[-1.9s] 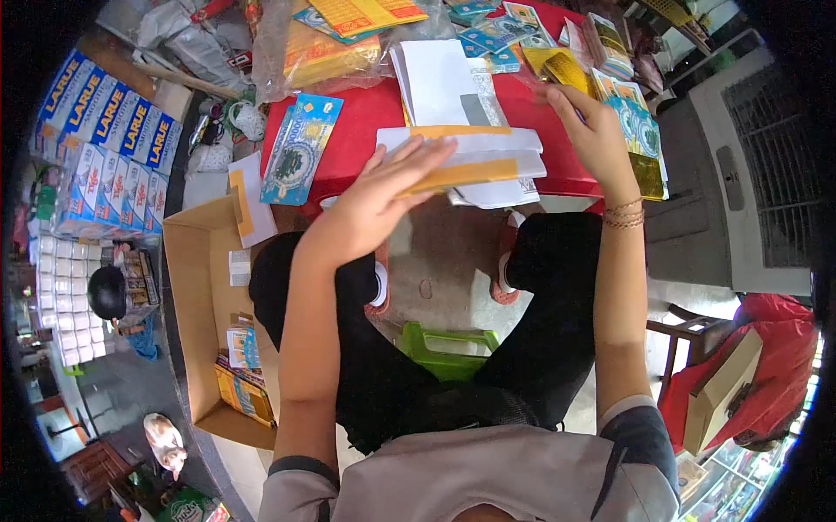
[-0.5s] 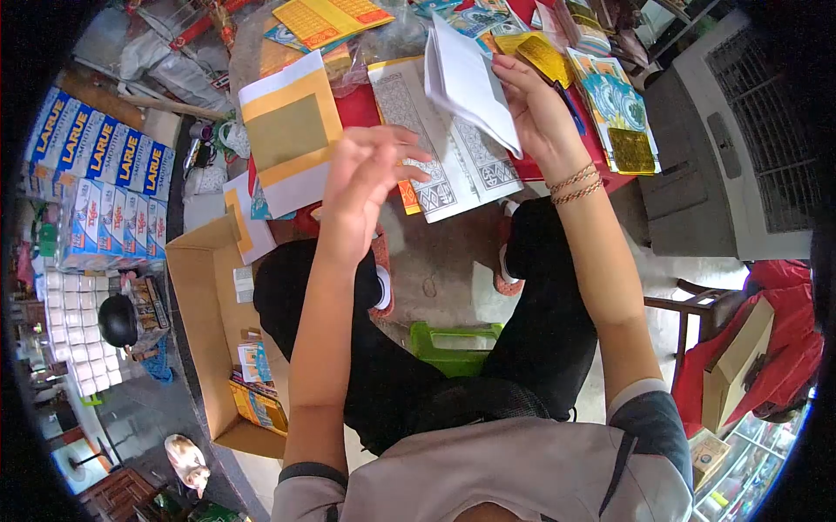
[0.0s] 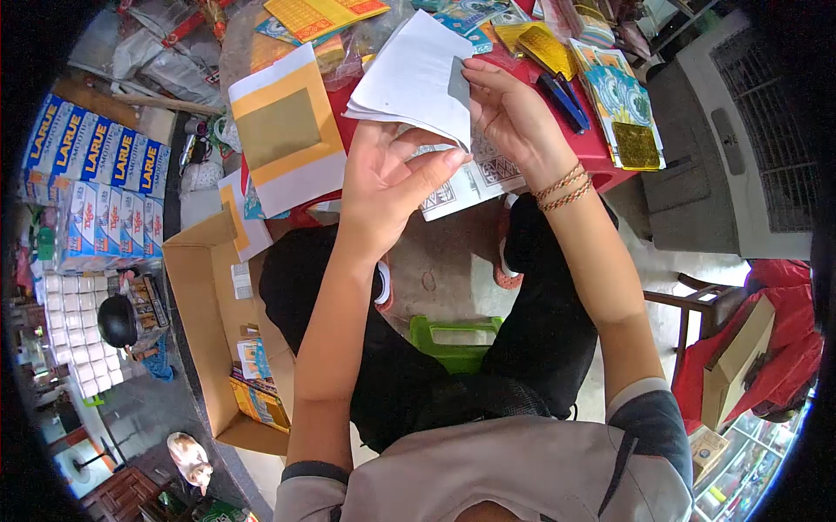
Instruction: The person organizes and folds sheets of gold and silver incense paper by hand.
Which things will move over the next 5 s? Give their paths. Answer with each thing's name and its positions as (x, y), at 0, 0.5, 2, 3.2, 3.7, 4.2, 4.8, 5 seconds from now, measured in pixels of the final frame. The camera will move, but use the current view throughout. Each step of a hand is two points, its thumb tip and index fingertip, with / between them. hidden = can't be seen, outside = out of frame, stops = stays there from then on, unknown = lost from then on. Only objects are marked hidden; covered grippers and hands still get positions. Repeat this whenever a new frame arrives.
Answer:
white paper stack with silver square: (418, 81) (413, 83) (439, 85) (447, 136) (443, 149) (444, 128) (453, 145) (450, 148)
left hand: (458, 158)/(424, 93) (439, 151)/(387, 92) (339, 131)/(316, 109) (356, 115)/(352, 104) (365, 111)/(357, 107) (341, 107)/(338, 94) (359, 113)/(355, 99) (362, 118)/(353, 99)
right hand: (472, 69)/(465, 64) (480, 63)/(474, 50) (511, 69)/(507, 47) (521, 79)/(508, 81) (495, 89)/(489, 92) (528, 73)/(506, 59) (538, 63)/(514, 71) (510, 83)/(498, 68)

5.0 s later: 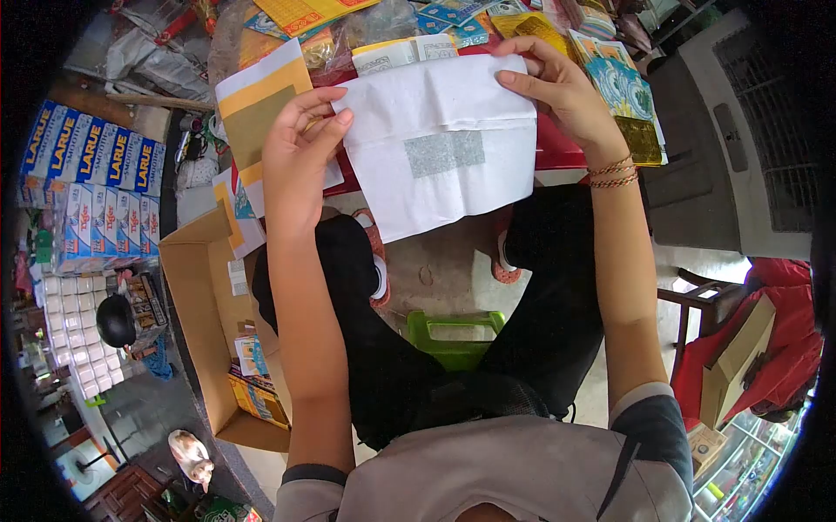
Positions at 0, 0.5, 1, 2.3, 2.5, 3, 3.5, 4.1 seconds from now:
white paper stack with silver square: (441, 144) (437, 138) (437, 142) (443, 30) (441, 32) (423, 109) (432, 120) (442, 130)
left hand: (350, 114)/(341, 94) (350, 112)/(336, 87) (334, 114)/(329, 81) outside outside (335, 44)/(338, 37) (351, 78)/(353, 66) (336, 88)/(347, 86)
right hand: (505, 75)/(493, 59) (494, 83)/(489, 32) (491, 92)/(484, 49) (532, 9)/outside (542, 9)/outside (507, 39)/(490, 38) (507, 50)/(490, 45) (527, 57)/(504, 56)

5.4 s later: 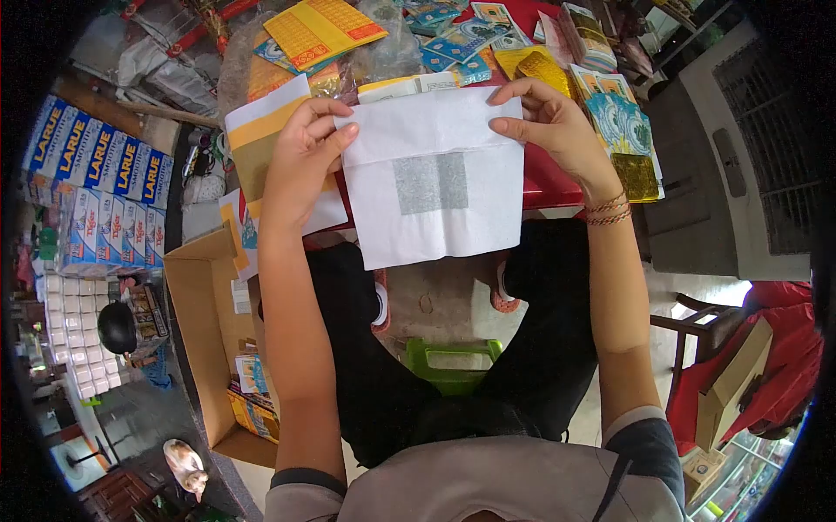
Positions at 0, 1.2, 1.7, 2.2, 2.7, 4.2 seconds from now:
white paper stack with silver square: (432, 175) (419, 147) (449, 209) (495, 207) (391, 81) (454, 131)
left hand: (355, 129)/(349, 116) (325, 108)/(314, 81) (408, 156)/(403, 137) (387, 137)/(393, 112) (338, 123)/(324, 96) (401, 101)/(381, 93)
right hand: (499, 123)/(496, 105) (556, 85)/(541, 83) (482, 114)/(480, 110) (518, 114)/(511, 110) (561, 88)/(547, 88) (499, 122)/(515, 84)

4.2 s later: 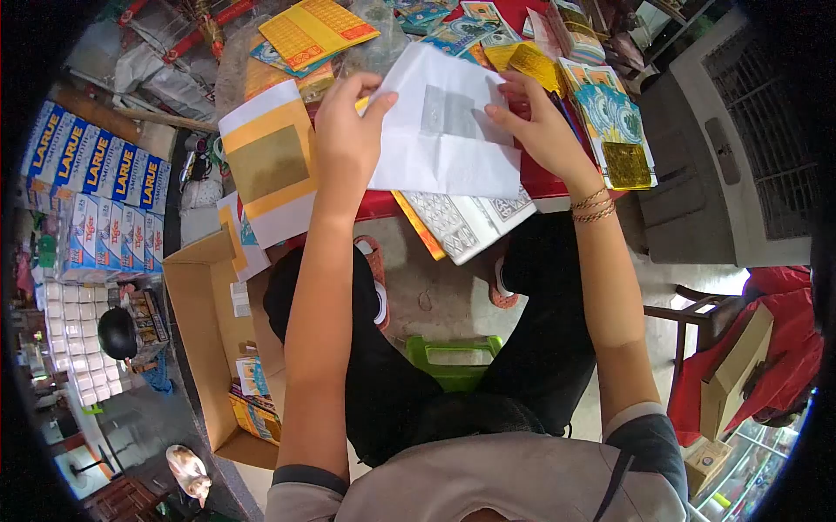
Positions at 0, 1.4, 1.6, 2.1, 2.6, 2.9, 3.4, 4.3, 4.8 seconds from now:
white paper stack with silver square: (447, 124) (437, 134) (439, 142) (429, 145) stops
left hand: (394, 97)/(374, 89) (360, 115)/(357, 102) (362, 118)/(360, 106) (353, 114)/(351, 100) (356, 116)/(353, 101) (349, 113)/(346, 99) (341, 121)/(335, 104) (357, 132)/(356, 106) (357, 133)/(357, 108)
right hand: (490, 114)/(505, 78) (500, 102)/(484, 90) (501, 98)/(484, 93) (491, 118)/(480, 100) (491, 111)/(477, 97) (494, 108)/(479, 97) (495, 107)/(480, 96) (491, 122)/(474, 110) (493, 120)/(474, 109)

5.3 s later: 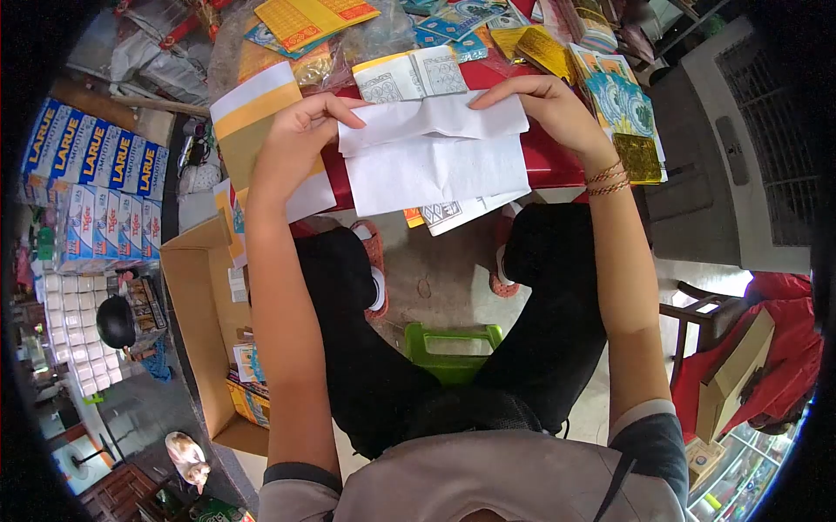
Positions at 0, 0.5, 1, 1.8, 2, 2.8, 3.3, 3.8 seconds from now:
left hand: (335, 128)/(354, 121) (347, 115)/(358, 97) (358, 103)/(355, 92) (357, 115)/(358, 105) (357, 120)/(359, 109) (357, 149)/(364, 142) (355, 156)/(375, 145) (426, 141)/(418, 135)
right hand: (511, 102)/(479, 104) (507, 103)/(476, 103) (492, 89)/(481, 73) (510, 104)/(488, 89) (505, 108)/(486, 89) (507, 142)/(481, 130) (509, 136)/(482, 126) (451, 139)/(437, 118)

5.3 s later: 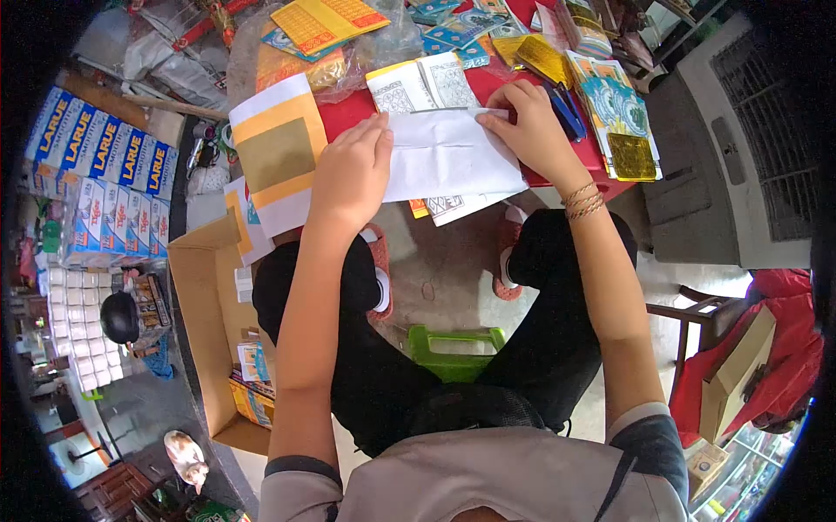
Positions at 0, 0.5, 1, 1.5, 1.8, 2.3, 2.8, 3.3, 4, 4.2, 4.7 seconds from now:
white paper stack with silver square: (444, 154) (410, 113) (413, 122) (446, 83) (448, 75) (430, 103) (445, 87) (472, 38) hidden hidden hidden
orange and white paper stack with gold square: (278, 154) (278, 154) (278, 154) (278, 154) (268, 155) (327, 139) (324, 90) (380, 93) (399, 111) (399, 110) (406, 103)
left hand: (386, 132)/(381, 117) (337, 80)/(400, 88) (373, 98)/(403, 91) (230, 139)/(215, 154) (232, 151)/(235, 162) (276, 94)/(296, 85) (267, 82)/(280, 79) (317, 81)/(318, 82) (343, 77)/(349, 75) (355, 78)/(344, 67) (361, 72)/(353, 56)
right hand: (486, 118)/(496, 106) (431, 202)/(420, 180) (457, 91)/(457, 73) (484, 70)/(469, 60) (493, 63)/(475, 56) (443, 85)/(424, 70) (474, 66)/(458, 51) (468, 64)/(431, 57) (477, 62)/(427, 67) (475, 63)/(427, 68) (471, 59)/(457, 58)

